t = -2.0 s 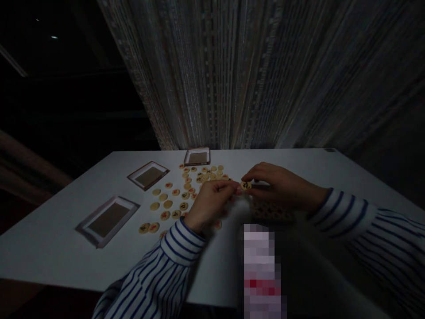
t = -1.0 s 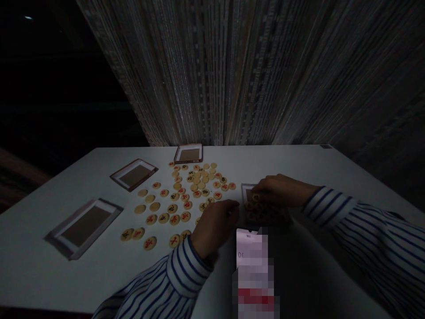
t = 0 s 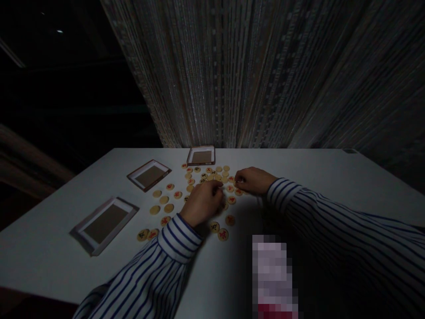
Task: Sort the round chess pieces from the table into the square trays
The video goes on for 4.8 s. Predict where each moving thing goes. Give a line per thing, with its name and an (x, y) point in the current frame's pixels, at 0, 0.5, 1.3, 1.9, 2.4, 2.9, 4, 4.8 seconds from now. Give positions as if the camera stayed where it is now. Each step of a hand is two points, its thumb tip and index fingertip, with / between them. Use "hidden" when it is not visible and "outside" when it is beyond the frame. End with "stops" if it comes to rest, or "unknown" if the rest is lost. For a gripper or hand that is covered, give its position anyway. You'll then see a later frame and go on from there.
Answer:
round wooden chess piece, black character: (221, 187) (247, 180) (266, 198) hidden hidden hidden hidden hidden
round wooden chess piece, black character: hidden hidden hidden (232, 201) (232, 201) (219, 192) (264, 194) (264, 195)
left hand: (221, 190)/(224, 185) (244, 177)/(248, 188) (232, 181)/(234, 183) (209, 179)/(211, 178) (195, 192)/(200, 188) (210, 192)/(214, 195) (255, 196)/(255, 200) (257, 201)/(257, 201)
right hand: (236, 185)/(236, 183) (250, 185)/(245, 178) (266, 203)/(263, 201) (267, 201)/(262, 201) (222, 198)/(223, 195) (221, 196)/(217, 189) (266, 196)/(264, 197) (269, 199)/(261, 197)

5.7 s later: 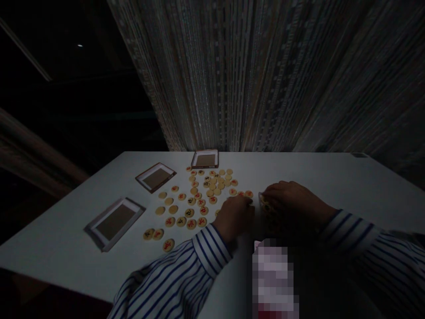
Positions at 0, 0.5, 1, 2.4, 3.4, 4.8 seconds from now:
round wooden chess piece, black character: hidden hidden hidden (284, 176) (279, 198) hidden
left hand: (250, 206)/(254, 210) (206, 179)/(208, 178) (205, 180)/(206, 180) (281, 182)/(274, 172) (258, 198)/(258, 195) (220, 186)/(222, 185)
right hand: (269, 199)/(262, 198) (220, 176)/(217, 178) (223, 174)/(219, 175) (294, 183)/(284, 171) (280, 203)/(275, 199) (266, 187)/(264, 190)

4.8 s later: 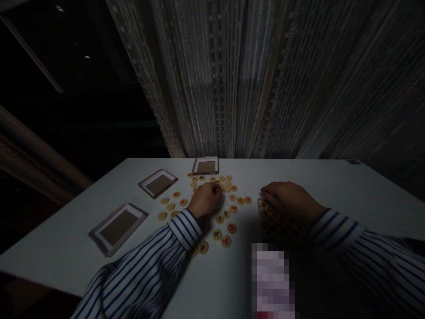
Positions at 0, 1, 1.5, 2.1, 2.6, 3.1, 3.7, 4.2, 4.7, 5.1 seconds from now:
round wooden chess piece, black character: hidden (222, 177) (266, 192) (291, 198) (288, 205) (287, 207) hidden hidden hidden hidden
left hand: (221, 192)/(222, 191) (225, 182)/(225, 177) (265, 198)/(265, 186) (285, 201)/(288, 194) (259, 199)/(261, 196) (260, 202)/(262, 202) (258, 202)/(260, 202) (225, 192)/(226, 191) (207, 193)/(210, 190) (215, 189)/(216, 178)
right hand: (265, 193)/(263, 196) (246, 185)/(243, 188) (269, 190)/(263, 188) (295, 206)/(284, 196) (289, 208)/(286, 205) (286, 208)/(284, 209) (287, 209)/(285, 213) (271, 198)/(269, 200) (228, 194)/(226, 195) (235, 191)/(231, 191)

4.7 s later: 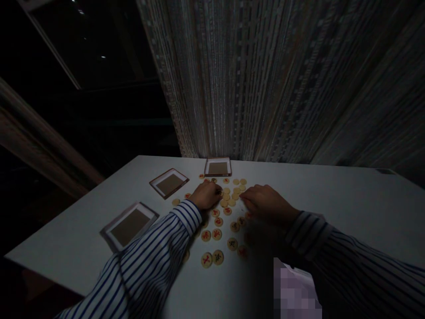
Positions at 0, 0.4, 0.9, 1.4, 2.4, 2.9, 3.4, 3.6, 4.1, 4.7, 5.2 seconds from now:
round wooden chess piece, black character: hidden (230, 189) (288, 215) (346, 221) (332, 220) hidden hidden hidden hidden hidden hidden
left hand: (221, 197)/(223, 194) (231, 193)/(232, 182) (290, 221)/(290, 204) (347, 223)/(343, 220) (292, 212)/(285, 208) (285, 212)/(280, 210) (283, 213)/(279, 214) (283, 215)/(280, 216) (283, 217)/(280, 220) (289, 237)/(289, 246) (292, 256)/(290, 243)
right hand: (245, 200)/(242, 201) (255, 198)/(249, 197) (294, 214)/(286, 209) (362, 233)/(340, 222) (325, 224)/(317, 219) (324, 223)/(316, 219) (320, 220)/(319, 220) (322, 221)/(318, 220) (324, 221)/(317, 221) (335, 232)/(327, 233) (339, 239)/(326, 236)

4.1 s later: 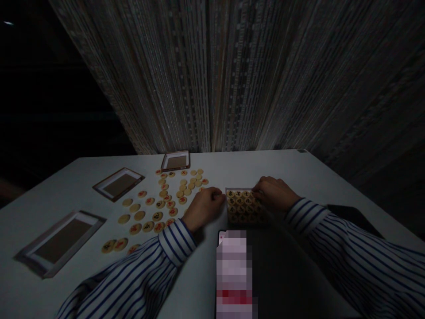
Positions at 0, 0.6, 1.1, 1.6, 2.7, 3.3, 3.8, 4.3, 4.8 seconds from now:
round wooden chess piece, black character: (170, 243) (170, 243) (170, 243) (170, 243) (205, 236) (269, 214) (264, 216) (266, 213) hidden
round wooden chess piece, red character: hidden hidden hidden (200, 220) (200, 220) (200, 220) (200, 220) (200, 220) (212, 221)
left hand: (224, 195)/(224, 198) (226, 210)/(229, 217) (226, 223)/(229, 215) (146, 285)/(156, 269) (196, 236)/(204, 234) (234, 222)/(236, 217) (231, 222)/(233, 219) (218, 221)/(219, 216) (201, 222)/(202, 214)
right hand: (256, 192)/(254, 194) (261, 199)/(259, 201) (263, 203)/(258, 204) unknown

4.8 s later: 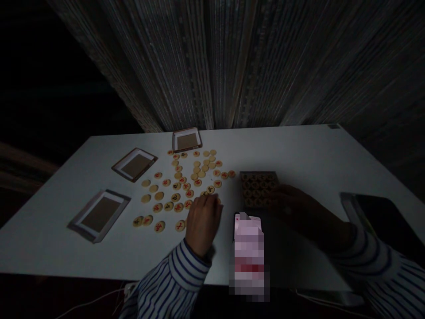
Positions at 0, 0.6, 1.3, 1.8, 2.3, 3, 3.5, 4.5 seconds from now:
round wooden chess piece, black character: (202, 209) (202, 209) (202, 209) (202, 209) (202, 209) (202, 209) (204, 210) (223, 182)
round wooden chess piece, red character: (228, 205) (246, 208) (260, 200) (271, 197) hidden hidden hidden hidden
left hand: (218, 206)/(218, 198) (247, 219)/(248, 208) (259, 204)/(262, 201) (244, 203)/(244, 197) (243, 204)/(242, 200) (223, 223)/(227, 218) (198, 221)/(201, 211) (215, 184)/(223, 184)
right hand: (271, 206)/(263, 200) (248, 211)/(242, 210) (267, 213)/(258, 204) (273, 204)/(270, 200) (271, 204)/(270, 202) (261, 199)/(258, 198) (245, 197)/(240, 196) (221, 186)/(223, 181)

